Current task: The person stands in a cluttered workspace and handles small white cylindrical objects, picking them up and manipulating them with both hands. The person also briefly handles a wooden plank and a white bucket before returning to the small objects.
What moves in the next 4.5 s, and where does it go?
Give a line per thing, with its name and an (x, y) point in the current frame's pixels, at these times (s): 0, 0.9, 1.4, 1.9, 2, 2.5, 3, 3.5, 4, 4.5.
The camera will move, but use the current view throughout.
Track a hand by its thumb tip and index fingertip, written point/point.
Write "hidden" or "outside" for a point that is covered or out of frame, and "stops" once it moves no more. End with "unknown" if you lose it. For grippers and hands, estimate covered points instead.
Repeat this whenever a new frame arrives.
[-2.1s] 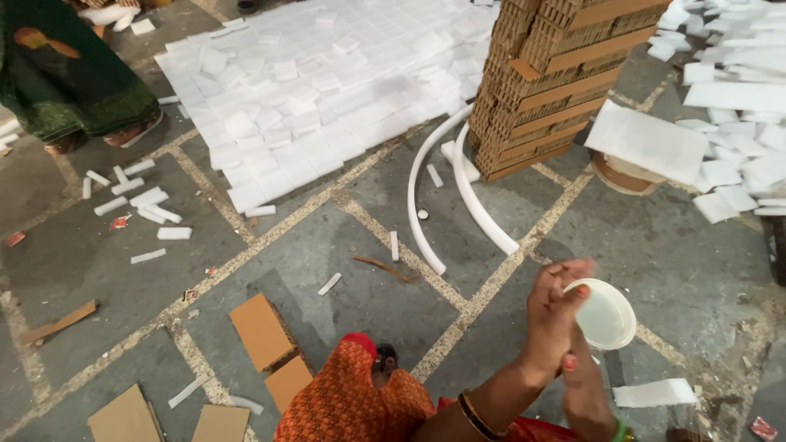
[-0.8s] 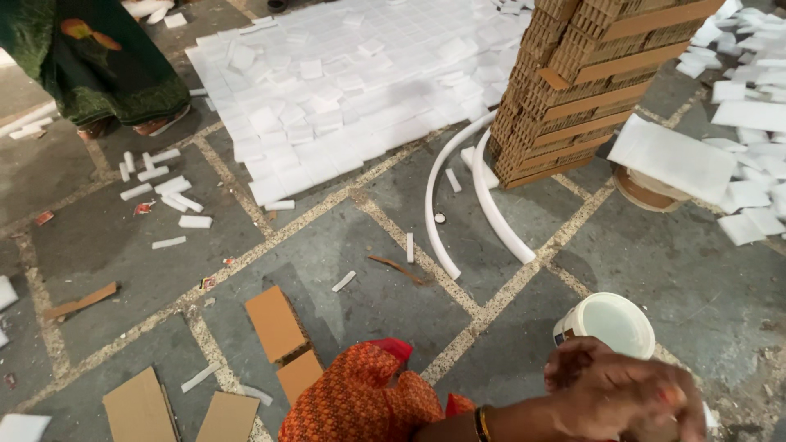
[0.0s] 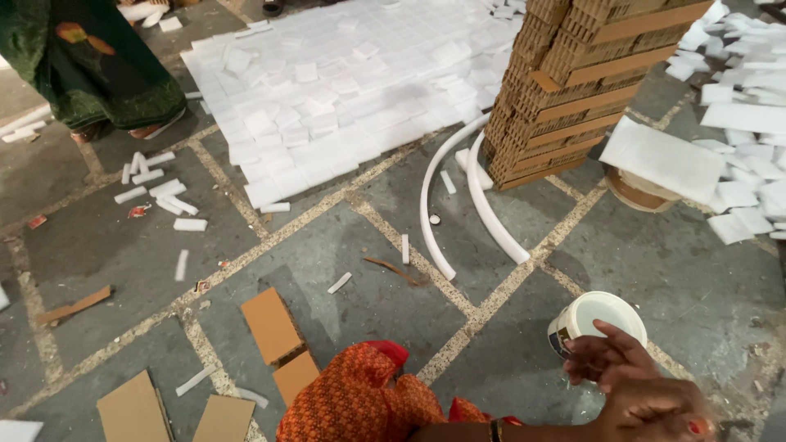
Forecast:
left hand: (707, 441)/outside (633, 330)/(621, 282) (596, 306)/(579, 277) (604, 305)/(590, 344) (610, 313)/(589, 352) (623, 334)/(639, 360) (599, 291)/(605, 307) (586, 282)/(590, 324) (558, 269)/(567, 288) (571, 274)/(577, 290)
right hand: (606, 368)/(597, 323) (595, 349)/(579, 326) (594, 351)/(600, 316) (567, 394)/(573, 359) (556, 410)/(554, 378) (557, 405)/(554, 379) (584, 370)/(592, 353) (551, 379)/(561, 344) (537, 387)/(543, 329) (556, 368)/(559, 324)

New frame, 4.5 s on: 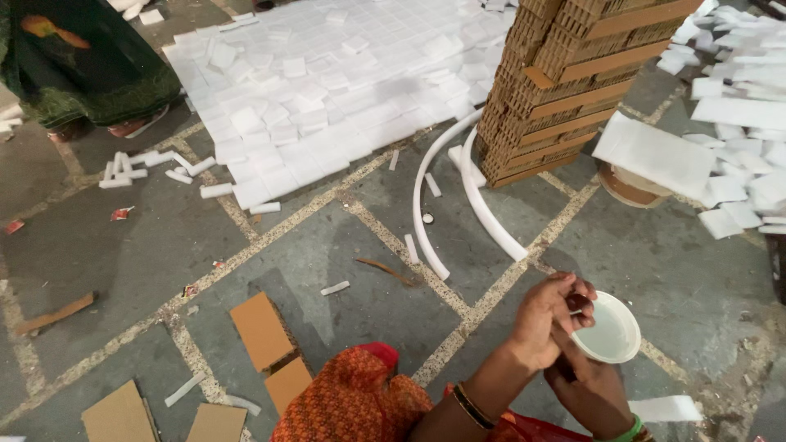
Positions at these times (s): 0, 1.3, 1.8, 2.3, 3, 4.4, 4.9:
left hand: (564, 275)/(570, 291) (506, 292)/(472, 215) (625, 368)/(591, 259) (524, 266)/(525, 231) (513, 273)/(526, 281) (513, 289)/(522, 303) outside/(697, 423)
right hand: (549, 369)/(553, 324) (639, 336)/(667, 292) (579, 351)/(608, 297) (544, 359)/(565, 310) (493, 402)/(478, 385) (620, 333)/(676, 348) (534, 365)/(536, 341)

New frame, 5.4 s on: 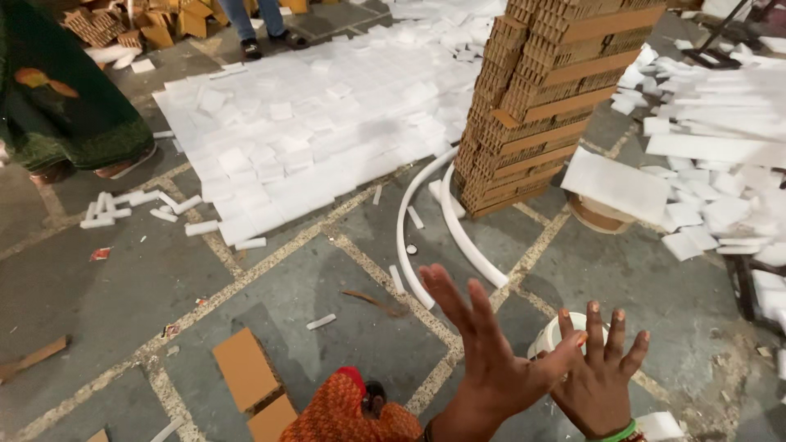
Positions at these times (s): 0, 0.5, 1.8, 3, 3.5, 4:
left hand: (592, 349)/(490, 296) (612, 417)/(595, 385) outside/(657, 371) outside/(694, 441) (622, 387)/(658, 382) (609, 379)/(634, 361)
right hand: (545, 354)/(565, 314) (508, 371)/(509, 330) (574, 348)/(614, 304) (519, 391)/(513, 373) (519, 393)/(507, 371) (552, 365)/(546, 346)

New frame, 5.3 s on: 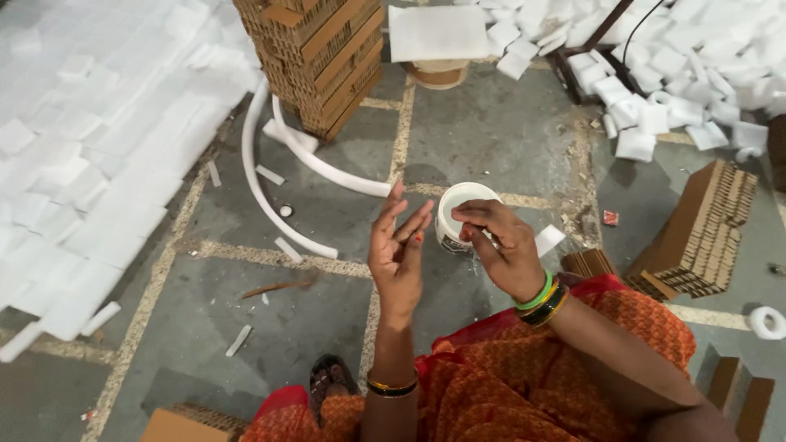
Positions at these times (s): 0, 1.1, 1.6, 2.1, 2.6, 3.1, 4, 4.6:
left hand: (420, 230)/(405, 201) (441, 227)/(397, 196) (461, 237)/(401, 216) (505, 261)/(444, 224) (431, 250)/(436, 234) (425, 233)/(434, 207) (458, 246)/(450, 224) (452, 242)/(450, 232)
right hand: (473, 230)/(459, 215) (452, 236)/(450, 199) (449, 236)/(463, 202) (448, 231)/(470, 210) (459, 233)/(457, 201) (463, 232)/(450, 219) (479, 247)/(473, 189) (475, 257)/(459, 186)

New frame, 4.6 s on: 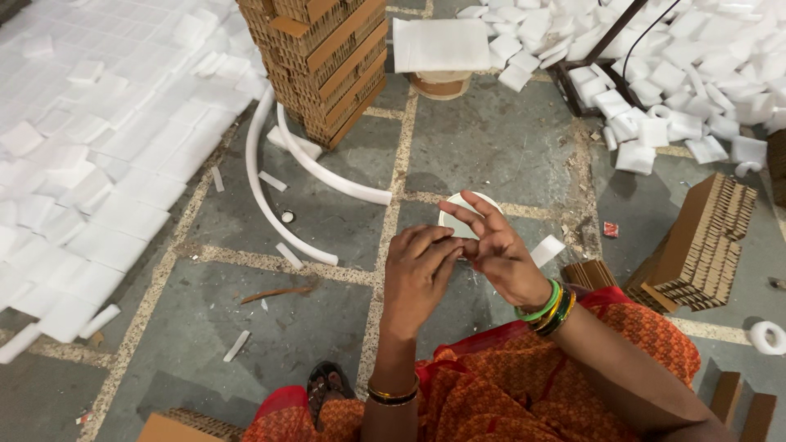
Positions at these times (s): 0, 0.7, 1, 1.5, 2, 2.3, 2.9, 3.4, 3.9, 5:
left hand: (455, 250)/(453, 241) (490, 269)/(466, 241) (517, 275)/(479, 222) (506, 258)/(470, 225) (542, 281)/(522, 223) (575, 286)/(548, 226) (453, 294)/(414, 224) (367, 237)/(376, 195) (450, 228)/(442, 225) (391, 237)/(401, 236)
right hand: (478, 266)/(463, 195) (564, 196)/(471, 177) (566, 205)/(466, 185) (552, 215)/(457, 193) (615, 205)/(527, 166) (623, 217)/(542, 172) (464, 296)/(447, 216) (393, 318)/(388, 247) (430, 229)/(419, 257) (446, 276)/(433, 258)

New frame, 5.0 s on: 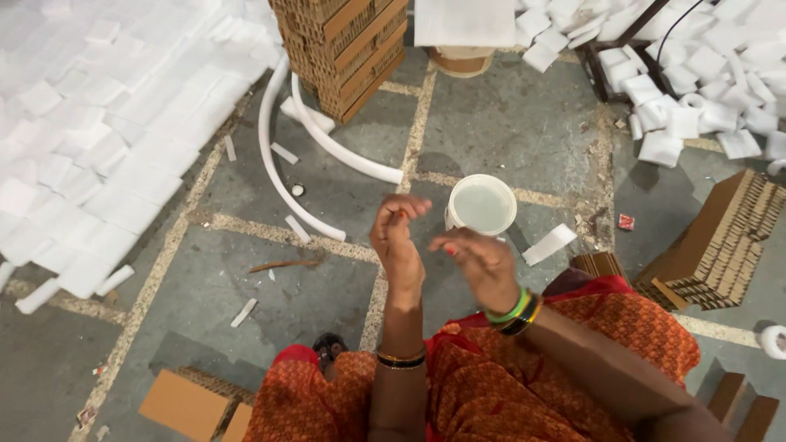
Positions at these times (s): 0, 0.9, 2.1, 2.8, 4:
left hand: (400, 215)/(410, 215) (452, 223)/(446, 216) (461, 231)/(435, 215) (461, 249)/(443, 207) (443, 227)/(438, 223)
right hand: (453, 257)/(441, 239) (465, 227)/(463, 216) (482, 216)/(466, 219) (471, 252)/(467, 241) (463, 249)/(454, 236)

